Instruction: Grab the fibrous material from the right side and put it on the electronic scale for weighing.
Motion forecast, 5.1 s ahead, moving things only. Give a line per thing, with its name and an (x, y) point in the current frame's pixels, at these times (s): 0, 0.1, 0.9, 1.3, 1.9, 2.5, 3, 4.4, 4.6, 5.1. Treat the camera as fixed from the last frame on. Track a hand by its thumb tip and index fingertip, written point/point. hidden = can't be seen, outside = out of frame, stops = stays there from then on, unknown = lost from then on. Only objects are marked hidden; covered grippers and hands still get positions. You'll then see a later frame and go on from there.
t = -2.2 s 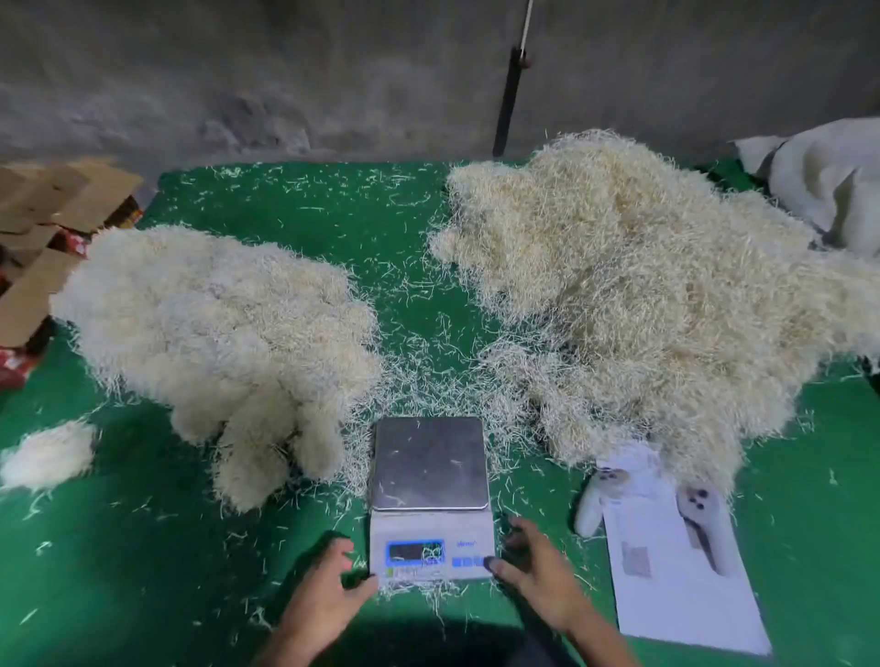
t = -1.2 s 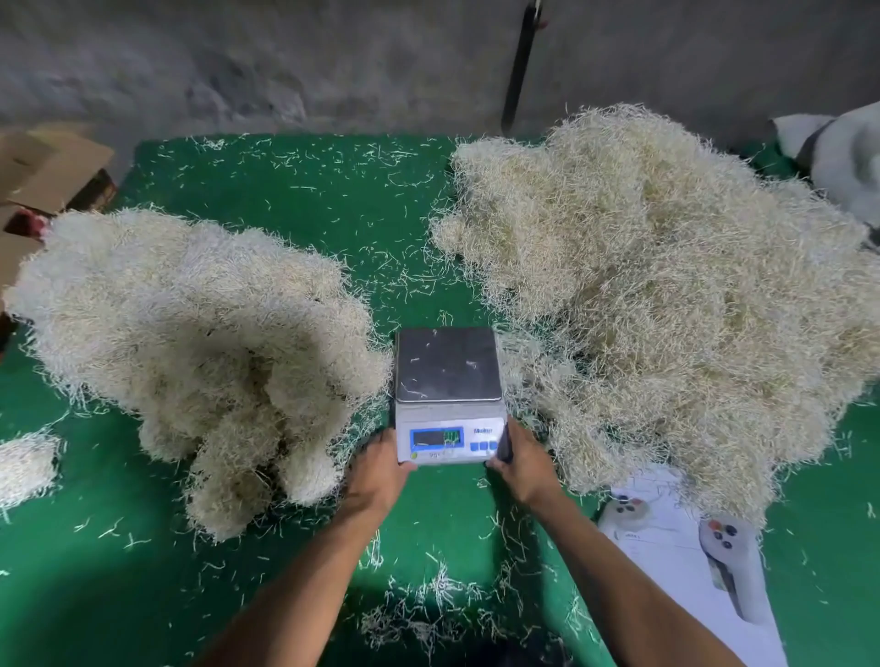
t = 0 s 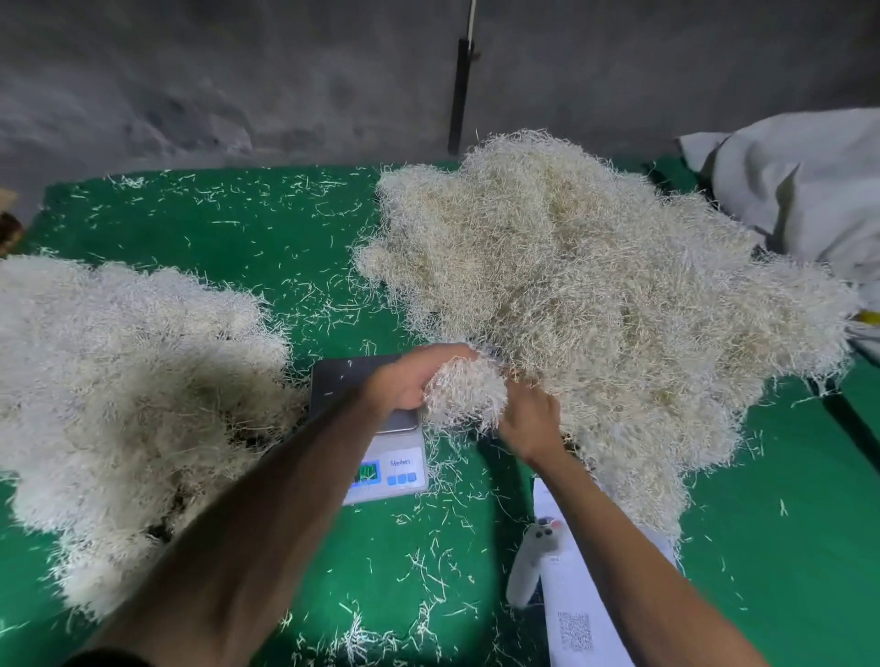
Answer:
clump of pale shredded fibers: (465, 392) (466, 381) (443, 346) (393, 300) (388, 287) (352, 351) (338, 389) (344, 386) (339, 355) (343, 348)
left hand: (487, 361)/(472, 360) (475, 348)/(468, 356) (456, 350)/(432, 324) (386, 270)/(341, 274) (387, 237)/(390, 253) (334, 344)/(319, 359) (289, 362)/(292, 400) (351, 365)/(312, 371) (334, 346)/(329, 346) (333, 333)/(334, 339)
right hand: (507, 419)/(502, 392) (509, 401)/(504, 384) (484, 342)/(480, 319) (514, 333)/(530, 354) (423, 322)/(429, 322) (393, 350)/(399, 323) (398, 360)/(404, 345) (375, 419)/(377, 371) (363, 382)/(372, 338) (442, 331)/(445, 328)

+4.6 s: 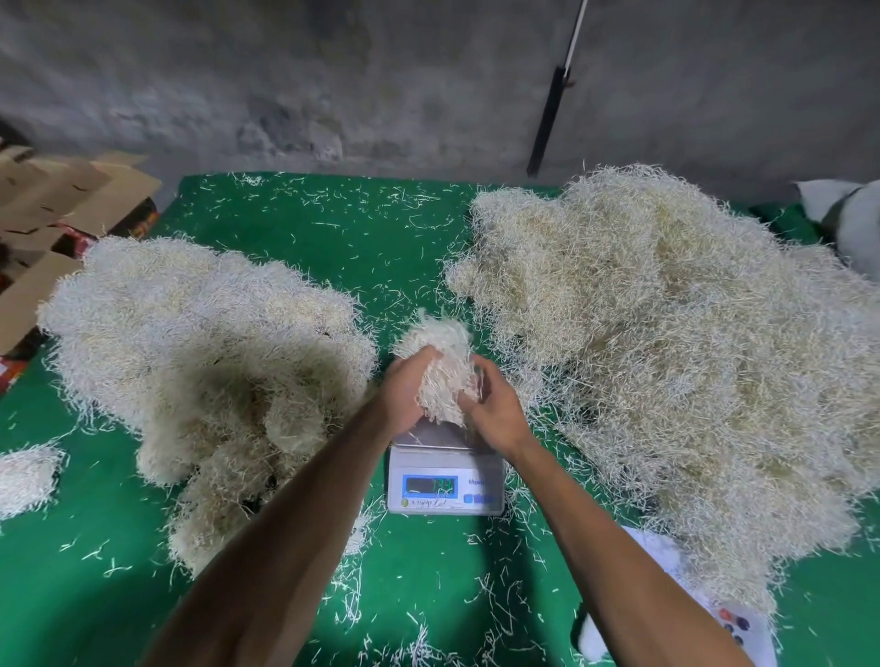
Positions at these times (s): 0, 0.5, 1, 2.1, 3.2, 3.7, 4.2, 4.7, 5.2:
clump of pale shredded fibers: (440, 369) (443, 362) (436, 369) (438, 375) (437, 376) (448, 400) (441, 399) stops
left hand: (438, 359)/(428, 358) (438, 346)/(439, 353) (427, 356)/(426, 354) (408, 349)/(436, 359) (409, 350)/(431, 362) (416, 387)/(405, 404) (368, 400)/(383, 416) (358, 393)/(370, 409) (402, 362)/(406, 383)
right hand: (460, 398)/(472, 356) (540, 358)/(540, 355) (568, 359)/(580, 369) (540, 346)/(519, 342) (502, 339)/(511, 369) (487, 377)/(487, 382) (524, 408)/(521, 424) (512, 398)/(506, 417) (477, 380)/(474, 390)

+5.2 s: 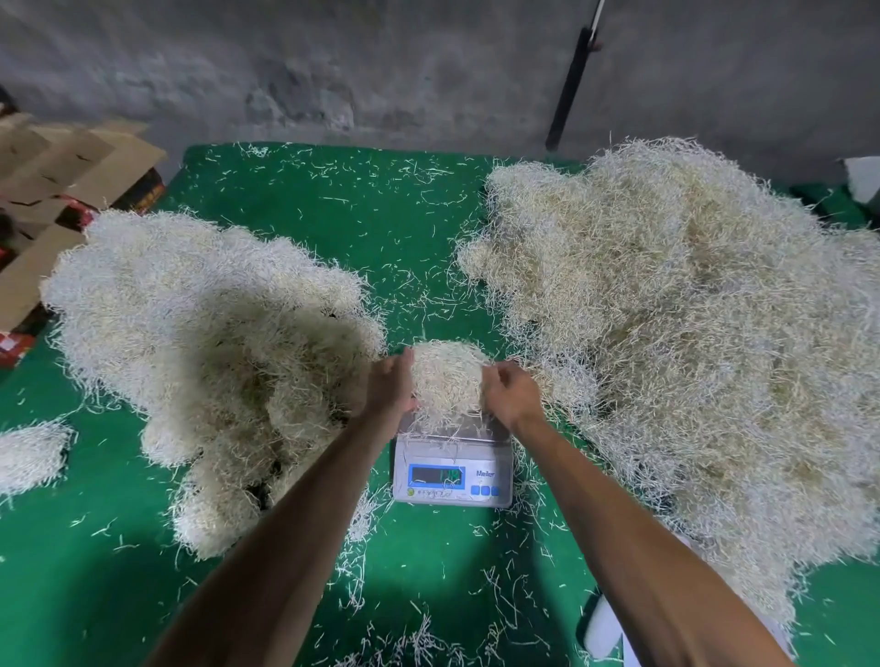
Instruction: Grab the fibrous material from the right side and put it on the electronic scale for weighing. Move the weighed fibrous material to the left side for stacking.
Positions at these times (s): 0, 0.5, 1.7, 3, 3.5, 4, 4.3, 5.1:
clump of pale shredded fibers: (448, 382) (457, 377) (441, 365) (440, 405) (440, 405) (438, 402) (456, 349) (313, 338)
left hand: (409, 349)/(413, 371) (476, 359)/(451, 360) (423, 336)/(450, 350) (371, 392)/(372, 409) (366, 399)/(369, 410) (402, 377)/(399, 387) (441, 340)/(435, 359) (286, 317)/(307, 319)
right hand: (488, 369)/(485, 379) (480, 343)/(480, 369) (527, 341)/(525, 373) (521, 385)/(534, 395) (498, 395)/(520, 395) (474, 368)/(473, 386) (462, 318)/(489, 333) (278, 301)/(293, 281)

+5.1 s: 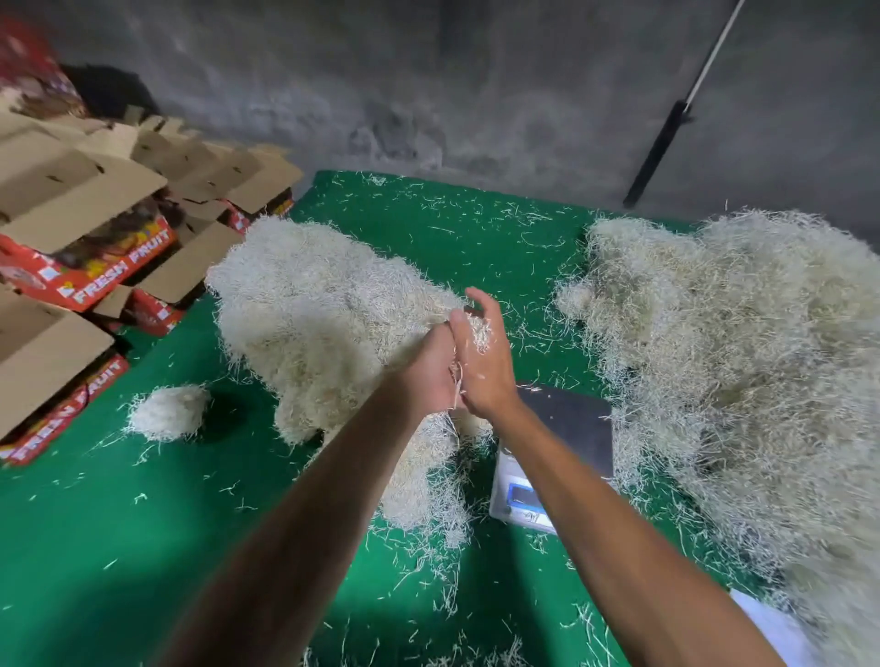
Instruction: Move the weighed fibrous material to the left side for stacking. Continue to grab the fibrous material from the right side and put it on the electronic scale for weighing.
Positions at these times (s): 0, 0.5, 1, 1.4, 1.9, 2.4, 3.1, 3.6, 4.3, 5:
clump of pale shredded fibers: (465, 347) (363, 319) (381, 332) hidden hidden hidden hidden hidden hidden hidden
clump of pale shredded fibers: hidden hidden hidden hidden hidden (681, 462) (695, 488) (679, 419) (658, 405) (672, 424)
left hand: (446, 324)/(466, 329) (338, 287)/(354, 318) (381, 323)/(373, 309) (517, 356)/(513, 336) (635, 408)/(631, 371) (663, 467)/(674, 443) (756, 446)/(697, 453) (680, 395)/(695, 403) (653, 373)/(658, 382) (665, 392)/(680, 405)
right hand: (457, 309)/(462, 294) (365, 337)/(370, 303) (377, 352)/(395, 321) (499, 366)/(515, 320) (622, 425)/(654, 383) (667, 466)/(688, 449) (714, 453)/(717, 458) (765, 450)/(737, 443) (667, 486)/(665, 490) (716, 432)/(701, 422)

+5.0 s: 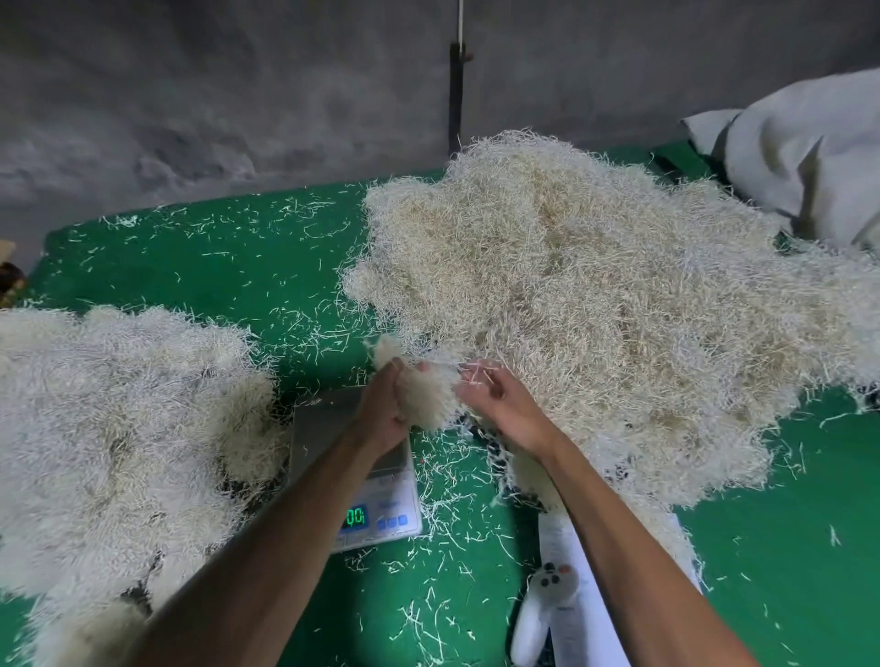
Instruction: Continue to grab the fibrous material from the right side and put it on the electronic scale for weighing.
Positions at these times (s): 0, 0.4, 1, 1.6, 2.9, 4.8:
clump of pale shredded fibers: (424, 392) (408, 429) (394, 385) (385, 351) (311, 343) (286, 388)
left hand: (407, 363)/(422, 370) (446, 432)/(423, 398) (402, 356)/(403, 357) (397, 359)/(382, 348) (293, 322)/(314, 324) (238, 381)/(259, 383)
right hand: (454, 386)/(460, 374) (499, 403)/(498, 381) (509, 429)/(523, 406) (520, 428)/(538, 393) (285, 327)/(347, 302) (303, 339)/(316, 368)

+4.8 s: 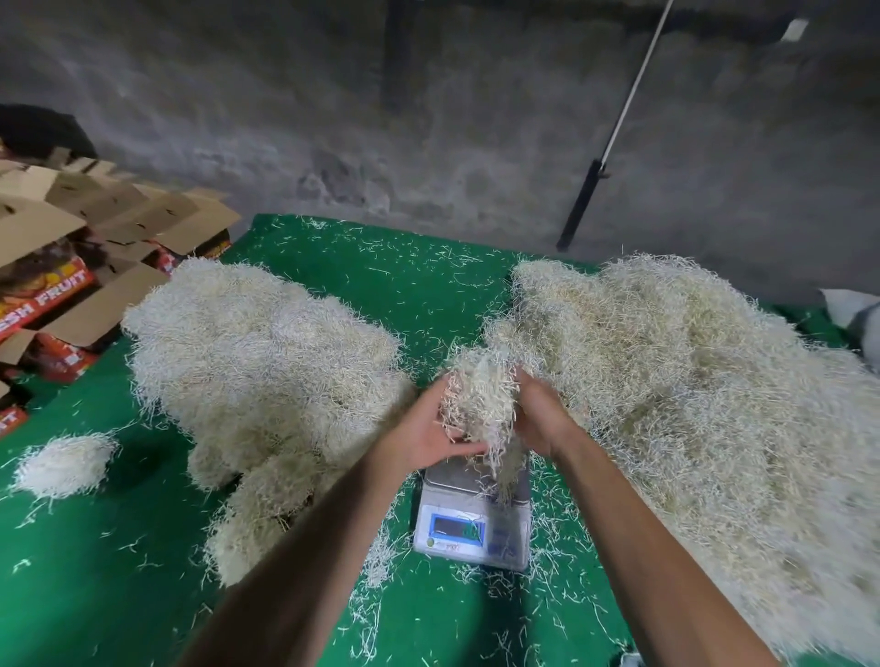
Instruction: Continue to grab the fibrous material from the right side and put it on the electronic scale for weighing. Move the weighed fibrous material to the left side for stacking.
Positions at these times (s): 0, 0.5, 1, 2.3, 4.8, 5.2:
clump of pale shredded fibers: (483, 399) (471, 455) (477, 445) (480, 448) (397, 404) (381, 408)
left hand: (461, 380)/(466, 388) (438, 452)/(418, 430) (453, 441)/(437, 418) (408, 484)/(409, 499) (406, 398)/(414, 396) (372, 378)/(391, 408)
right hand: (510, 366)/(498, 391) (514, 438)/(528, 444) (510, 426)/(509, 430) (520, 523)/(508, 543) (395, 371)/(387, 352) (383, 369)/(380, 401)

